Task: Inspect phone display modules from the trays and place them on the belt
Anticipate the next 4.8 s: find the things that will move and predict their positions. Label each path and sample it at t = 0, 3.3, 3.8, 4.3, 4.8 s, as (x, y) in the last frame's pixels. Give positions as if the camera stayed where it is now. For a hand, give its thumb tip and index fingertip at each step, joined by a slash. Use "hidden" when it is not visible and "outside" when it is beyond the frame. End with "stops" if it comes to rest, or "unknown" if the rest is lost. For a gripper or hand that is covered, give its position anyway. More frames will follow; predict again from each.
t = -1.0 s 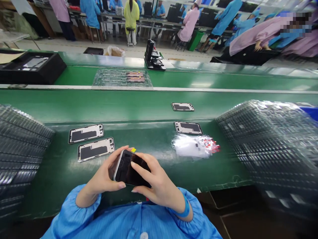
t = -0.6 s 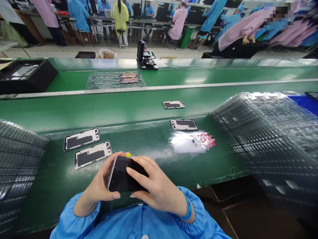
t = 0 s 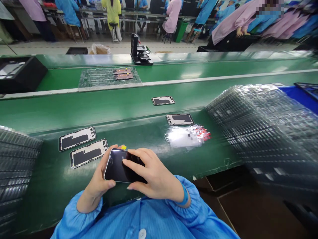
black phone display assembly with yellow tab: (124, 167) (16, 121) stops
copper-backed display module with yellow tab: hidden outside (115, 153) (126, 163) (131, 172)
left hand: (114, 182)/(115, 146) outside (111, 139)/(114, 145) (128, 153)/(128, 154) (136, 160)/(135, 162)
right hand: (126, 187)/(123, 161) (137, 147)/(138, 145) (142, 144)/(138, 138) (131, 153)/(125, 153) (131, 148)/(129, 150)

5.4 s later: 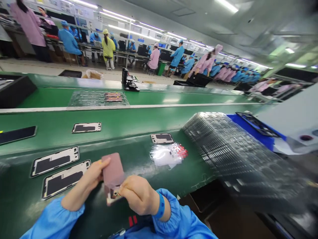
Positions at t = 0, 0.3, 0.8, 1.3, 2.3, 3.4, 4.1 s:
copper-backed display module with yellow tab: (114, 177) (106, 160) (134, 160) (138, 156) (128, 161) (112, 186) (110, 186)
silver and black phone midframe: (87, 127) (87, 127) (87, 127) (69, 131) (99, 185) (90, 187) (86, 188)
clear protective film: (115, 188) (167, 156) hidden hidden hidden hidden hidden
left hand: (113, 159)/(111, 164) (102, 149)/(104, 147) (126, 146)/(131, 153) (75, 133)/(71, 122) (81, 191)/(92, 160) (99, 202)/(104, 165) (101, 200)/(104, 164)
right hand: (127, 195)/(118, 196) (178, 150)/(176, 151) (152, 152)/(137, 159) (142, 148)/(130, 150) (130, 182)/(126, 157) (112, 214)/(109, 179) (111, 216)/(108, 180)

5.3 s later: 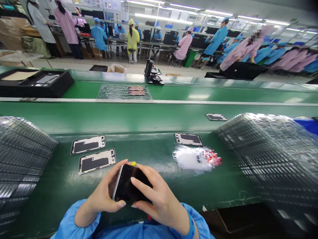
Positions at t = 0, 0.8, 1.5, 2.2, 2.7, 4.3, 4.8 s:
copper-backed display module with yellow tab: (132, 185) (136, 178) (138, 177) (126, 165) (138, 151) (80, 120) (80, 120)
left hand: (126, 204)/(127, 162) (117, 194)/(119, 157) (118, 192)/(122, 157) (113, 146)/(120, 147) (132, 178)/(127, 188) (78, 113)/(78, 115) unknown
right hand: (135, 204)/(132, 180) (134, 200)/(130, 175) (134, 207)/(132, 175) (142, 178)/(130, 178) (148, 170)/(139, 167) unknown

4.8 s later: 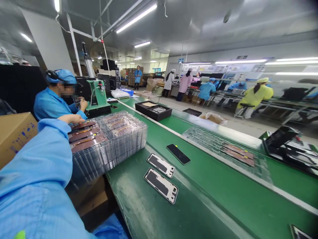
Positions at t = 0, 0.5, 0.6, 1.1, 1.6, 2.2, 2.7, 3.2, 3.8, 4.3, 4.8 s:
copper-backed display module with yellow tab: (96, 113) (105, 103) (123, 121) (191, 229) outside outside (223, 223) outside hidden hidden hidden
silver and black phone midframe: outside outside outside outside outside outside outside outside (233, 193) (218, 208) (218, 208)
silver and black phone midframe: (302, 234) (302, 234) (302, 234) (302, 234) (302, 234) (302, 234) (302, 234) (302, 234) (302, 234) hidden outside

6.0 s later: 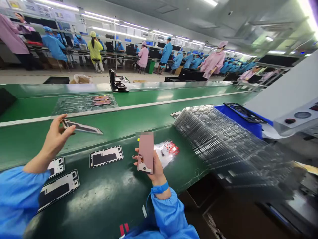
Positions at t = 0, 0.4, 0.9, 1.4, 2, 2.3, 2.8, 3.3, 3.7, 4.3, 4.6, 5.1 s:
copper-backed display module with yellow tab: (146, 153) (126, 161) (110, 173) (100, 193) (101, 194) (101, 195) (101, 196) (99, 200) (97, 203) (101, 197) stops
silver and black phone midframe: (82, 127) (83, 201) (73, 206) (69, 203) (69, 203) (68, 204) (67, 205) (67, 208) (68, 209) (71, 202) (67, 205) (68, 205)
left hand: (77, 125)/(68, 115) (69, 200)/(86, 169) (63, 207)/(85, 171) (82, 214)/(89, 173) (83, 216)/(91, 172) (85, 214)/(92, 172) (87, 214)/(92, 173) (86, 229)/(91, 177) (84, 234)/(88, 180) (86, 224)/(92, 175) stops
right hand: (153, 149)/(141, 148) (127, 176)/(125, 151) (112, 208)/(109, 171) (101, 225)/(100, 185) (102, 226)/(99, 188) (102, 226)/(99, 188) (103, 226)/(98, 190) (102, 227)/(96, 194) (104, 223)/(96, 197) (104, 221)/(97, 192) (105, 222)/(99, 191) (106, 220)/(100, 192)

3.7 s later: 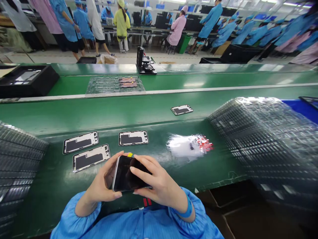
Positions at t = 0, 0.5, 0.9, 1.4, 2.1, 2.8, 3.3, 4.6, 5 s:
copper-backed display module with yellow tab: (131, 174) (133, 169) (133, 171) (133, 170) (134, 173) (135, 174) (135, 174) (184, 151) (172, 151)
silver and black phone midframe: (117, 174) (118, 169) (116, 170) (116, 170) (116, 173) hidden hidden (144, 176) (143, 178)
left hand: (122, 195)/(123, 153) (123, 187)/(124, 150) (123, 188)/(124, 149) (122, 186)/(124, 149) (122, 188)/(126, 149) (120, 183)/(129, 149) (121, 181)/(130, 149) (129, 187)/(132, 160) (123, 125)/(117, 113)
right hand: (135, 190)/(130, 169) (135, 189)/(131, 165) (136, 190)/(132, 165) (136, 189)/(132, 165) (137, 188)/(133, 167) (137, 190)/(134, 168) (136, 189)/(134, 168) (186, 157)/(181, 139) (173, 156)/(170, 140)

